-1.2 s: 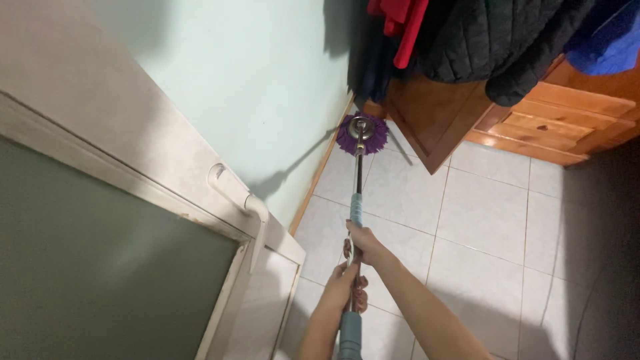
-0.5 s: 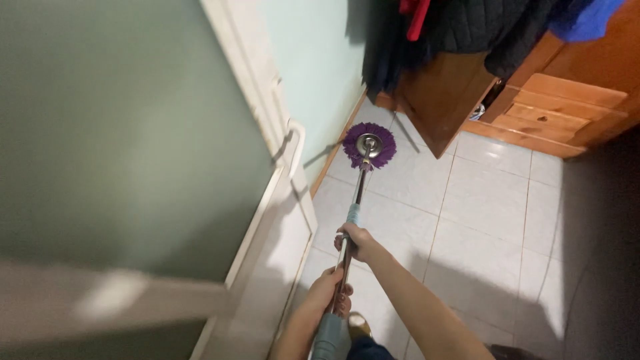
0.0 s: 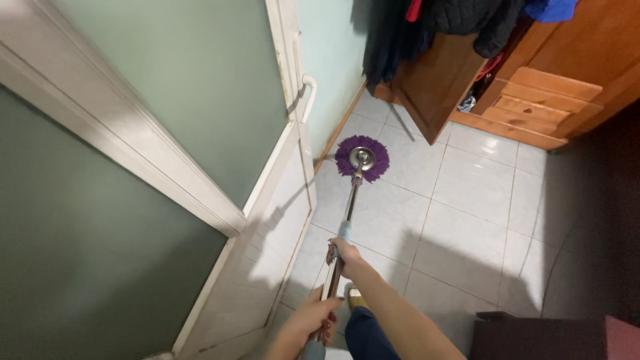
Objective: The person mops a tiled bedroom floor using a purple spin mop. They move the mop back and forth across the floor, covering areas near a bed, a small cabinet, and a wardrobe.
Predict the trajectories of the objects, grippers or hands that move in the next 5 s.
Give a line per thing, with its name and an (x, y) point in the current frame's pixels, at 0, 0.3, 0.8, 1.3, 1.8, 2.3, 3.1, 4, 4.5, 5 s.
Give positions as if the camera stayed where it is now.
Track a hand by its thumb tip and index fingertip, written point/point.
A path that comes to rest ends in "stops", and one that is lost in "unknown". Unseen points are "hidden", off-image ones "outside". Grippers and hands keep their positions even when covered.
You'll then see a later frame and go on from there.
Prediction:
purple spin mop: (345, 229) (357, 201) (390, 139) (386, 141) (378, 188) (386, 222) (423, 148) (407, 210) (405, 234) (427, 189)
left hand: (340, 297)/(335, 294) (359, 259)/(348, 256) (396, 179)/(392, 180) (389, 181)/(386, 183) (380, 236)/(378, 238) (398, 279)/(399, 283) (438, 185)/(433, 191) (414, 269)/(414, 277) (412, 291)/(415, 306) (439, 233)/(444, 251)
right hand: (329, 239)/(331, 242) (343, 215)/(345, 218) (376, 159)/(375, 158) (371, 161)/(372, 163) (363, 201)/(364, 202) (377, 235)/(380, 241) (415, 167)/(409, 175) (395, 234)/(390, 237) (396, 249)/(391, 261) (416, 210)/(415, 219)

